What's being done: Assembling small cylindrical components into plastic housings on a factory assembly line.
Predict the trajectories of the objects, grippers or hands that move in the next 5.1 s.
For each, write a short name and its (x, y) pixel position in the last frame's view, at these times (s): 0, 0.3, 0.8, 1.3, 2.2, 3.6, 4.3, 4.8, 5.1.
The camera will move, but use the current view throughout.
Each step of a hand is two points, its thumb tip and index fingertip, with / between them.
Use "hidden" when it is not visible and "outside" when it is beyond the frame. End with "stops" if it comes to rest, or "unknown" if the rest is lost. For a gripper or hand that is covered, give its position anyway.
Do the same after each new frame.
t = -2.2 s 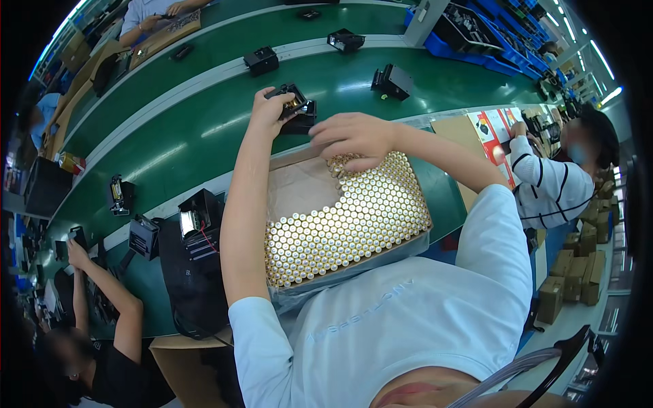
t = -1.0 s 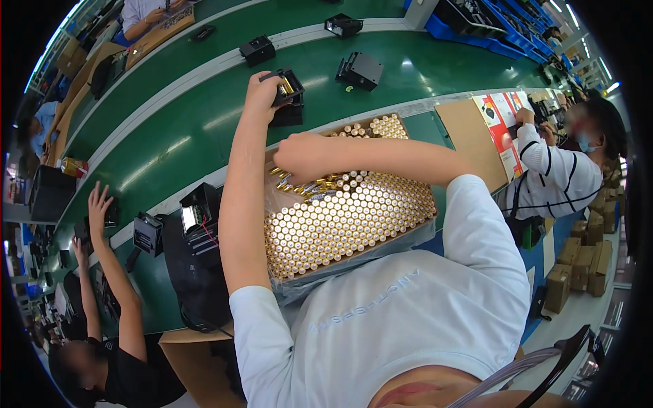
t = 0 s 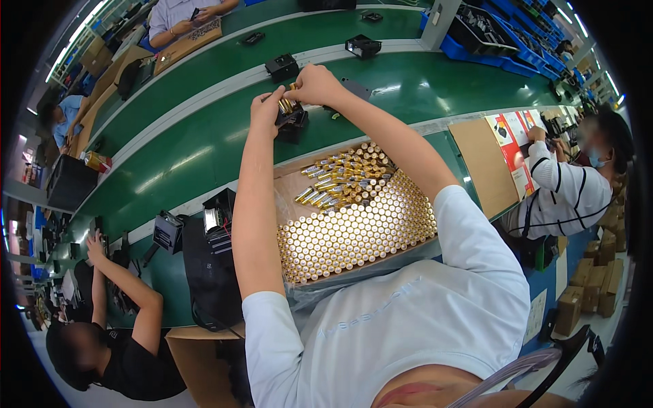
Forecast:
black plastic battery housing: (290, 115) (280, 115) (262, 124) (234, 139) (208, 154) (146, 191) stops
black plastic battery housing: (355, 91) (355, 91) (355, 91) (355, 91) (246, 128) (298, 120) (289, 128) (313, 110) (311, 113)
handful of gold batteries: (293, 89) (281, 102) (260, 110) (229, 121) (202, 145) (167, 173) (167, 173) (167, 173) hidden
handful of gold batteries: hidden hidden hidden hidden hidden (307, 184) (303, 198) (316, 86) (318, 94)
left hand: (280, 90)/(275, 95) (267, 93)/(266, 98) (258, 104)/(258, 105) (243, 105)/(242, 113) (215, 127)/(204, 131) (293, 101)/(283, 97) (285, 101)/(281, 101) (306, 95)/(306, 92) (305, 93)/(299, 92)
right hand: (290, 96)/(304, 100) (295, 89)/(303, 93) (272, 115)/(281, 109) (258, 117)/(265, 110) (253, 133)/(256, 118) (312, 186)/(298, 177) (311, 197)/(309, 189) (312, 93)/(321, 93) (314, 99)/(315, 93)

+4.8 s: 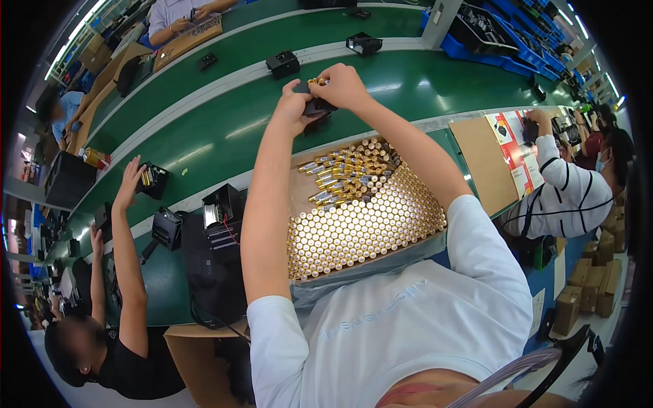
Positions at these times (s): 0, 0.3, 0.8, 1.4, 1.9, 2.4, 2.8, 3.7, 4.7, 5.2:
black plastic battery housing: (315, 105) (312, 108) (313, 102) (299, 105) (270, 123) (156, 168) stops
black plastic battery housing: (222, 216) (222, 216) (222, 216) (222, 216) (222, 216) (222, 216) (228, 205) (263, 106) (319, 100) (307, 98)
handful of gold batteries: (318, 82) (320, 90) (318, 93) (303, 95) (276, 110) (157, 153) stops
handful of gold batteries: hidden hidden hidden hidden hidden hidden hidden (294, 91) (326, 84) (312, 89)
left hand: (308, 91)/(307, 88) (307, 89)/(301, 88) (312, 90)/(295, 86) (310, 101)/(290, 86) (271, 100)/(258, 92) (221, 199)/(217, 177) (237, 255)/(236, 232) (240, 98)/(237, 88) (305, 78)/(305, 79) (304, 81)/(295, 79)
right hand: (314, 89)/(323, 89) (316, 95)/(317, 89) (323, 82)/(317, 71) (303, 86)/(302, 95) (301, 110)/(307, 101) (318, 168)/(315, 168) (312, 174)/(303, 172) (295, 108)/(308, 112) (321, 88)/(315, 81) (310, 78)/(308, 71)

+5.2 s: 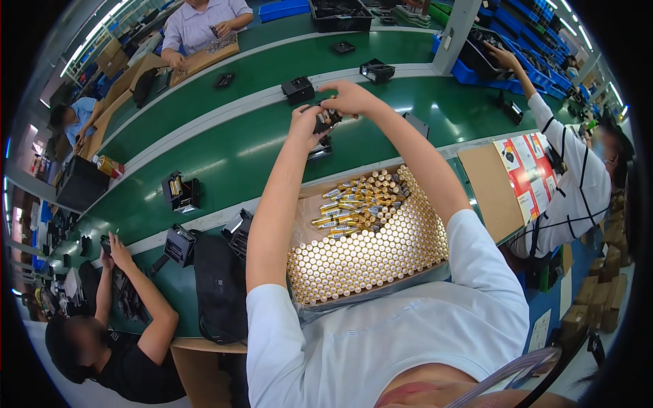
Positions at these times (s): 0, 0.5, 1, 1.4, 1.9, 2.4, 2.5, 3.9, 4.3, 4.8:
black plastic battery housing: (322, 131) (313, 131) (298, 149) (180, 193) stops
black plastic battery housing: (415, 125) (415, 125) (382, 148) (364, 136) (353, 142) (346, 143) (340, 146) (321, 141) (319, 143) (315, 144)
handful of gold batteries: (326, 117) (308, 120) hidden hidden hidden hidden hidden hidden hidden hidden
handful of gold batteries: hidden hidden hidden hidden hidden (321, 209) (317, 212) (332, 128) (322, 127) (320, 127)
left hand: (319, 108)/(310, 106) (312, 124)/(295, 110) (287, 125)/(276, 115) (331, 123)/(325, 115) (338, 122)/(333, 112) (337, 124)/(332, 113) (335, 124)/(331, 113) (312, 122)/(301, 120) (315, 121)/(302, 118) (322, 135)/(304, 119)
right hand: (325, 106)/(323, 99) (310, 115)/(329, 126) (361, 147)/(370, 131) (344, 135)/(336, 109) (355, 144)/(349, 120) (332, 207)/(332, 202) (329, 213)/(328, 205) (330, 138)/(329, 138) (329, 134)/(325, 124) (319, 122)/(329, 128)

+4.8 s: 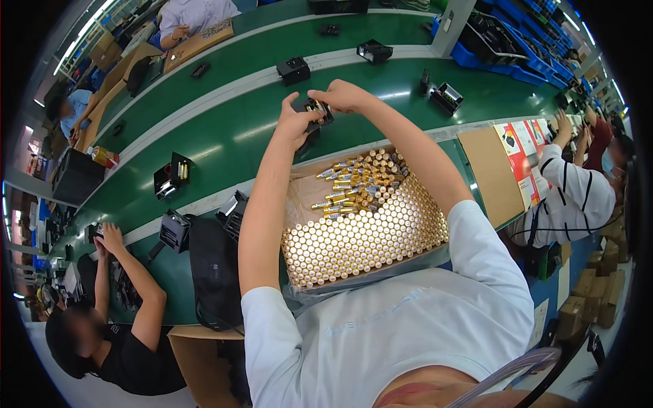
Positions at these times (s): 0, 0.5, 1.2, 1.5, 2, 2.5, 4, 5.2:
black plastic battery housing: (311, 118) (297, 126) (261, 132) stops
black plastic battery housing: (441, 95) (441, 95) (441, 95) (441, 95) (441, 95) (387, 100) (333, 119) (224, 155)
handful of gold batteries: (317, 106) (298, 117) hidden hidden hidden hidden hidden hidden
handful of gold batteries: hidden hidden (324, 178) (322, 179) hidden hidden (335, 108) hidden
left hand: (319, 113)/(301, 97) (294, 113)/(277, 99) (306, 106)/(301, 87) (325, 104)/(325, 87) (343, 92)/(345, 76) (347, 102)/(351, 90) (331, 101)/(316, 94) (174, 236)/(166, 205)
right hand: (316, 101)/(327, 106) (327, 146)/(333, 143) (345, 179)/(342, 174) (345, 180)/(341, 178) (336, 192)/(328, 185) (331, 189)/(327, 184) (335, 92)/(335, 84) (336, 171)/(341, 166)

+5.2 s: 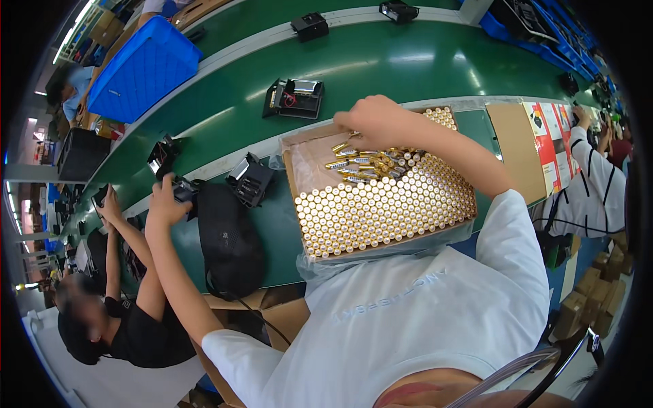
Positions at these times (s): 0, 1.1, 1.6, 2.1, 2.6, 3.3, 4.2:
black plastic battery housing: (184, 192) (277, 83) (325, 77) (324, 94) (322, 89) (285, 97) (250, 109)
handful of gold batteries: hidden (334, 157) (341, 68) (341, 75) (323, 87) (280, 99) hidden
left hand: (182, 207)/(173, 175) (281, 101)/(261, 68) (322, 98)/(311, 59) (314, 110)/(317, 65) (324, 102)/(315, 79) (289, 106)/(282, 91) (264, 117)/(260, 118)
right hand: (354, 134)/(360, 129) (335, 159)/(339, 154) (331, 72)/(345, 78) (331, 76)/(349, 84) (315, 83)/(333, 91) (307, 109)/(305, 103) (269, 107)/(276, 100)

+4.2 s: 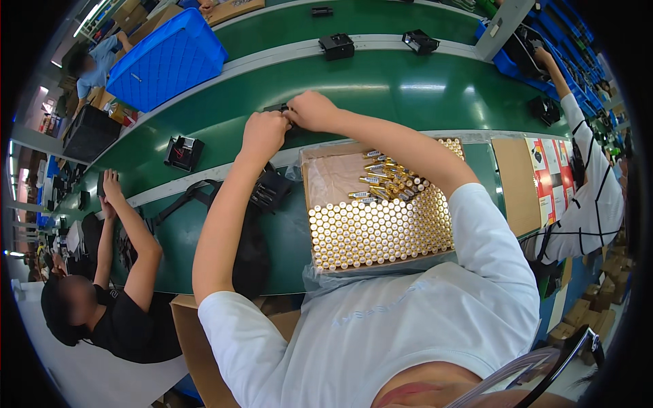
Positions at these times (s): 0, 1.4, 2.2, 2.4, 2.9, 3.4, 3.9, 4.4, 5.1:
black plastic battery housing: (280, 115) (174, 155) stops
black plastic battery housing: (269, 190) (269, 190) (264, 184) (268, 183) (267, 183) (276, 192) (275, 117) (310, 105) (287, 104)
handful of gold batteries: hidden hidden hidden hidden (340, 189) (338, 184) (317, 95) (315, 93) (292, 98)
left hand: (285, 127)/(280, 127) (275, 210)/(270, 184) (265, 215)/(260, 196) (266, 210)/(261, 196) (263, 206)/(256, 194) (272, 184)/(276, 171) (271, 103)/(270, 89) (301, 82)/(297, 82) (286, 90)/(274, 81)
right hand: (290, 118)/(298, 112) (373, 184)/(375, 171) (362, 191)/(363, 177) (358, 186)/(362, 175) (347, 197)/(350, 183) (347, 190)/(352, 184) (316, 99)/(323, 109) (313, 93)/(318, 94) (280, 79)/(291, 73)

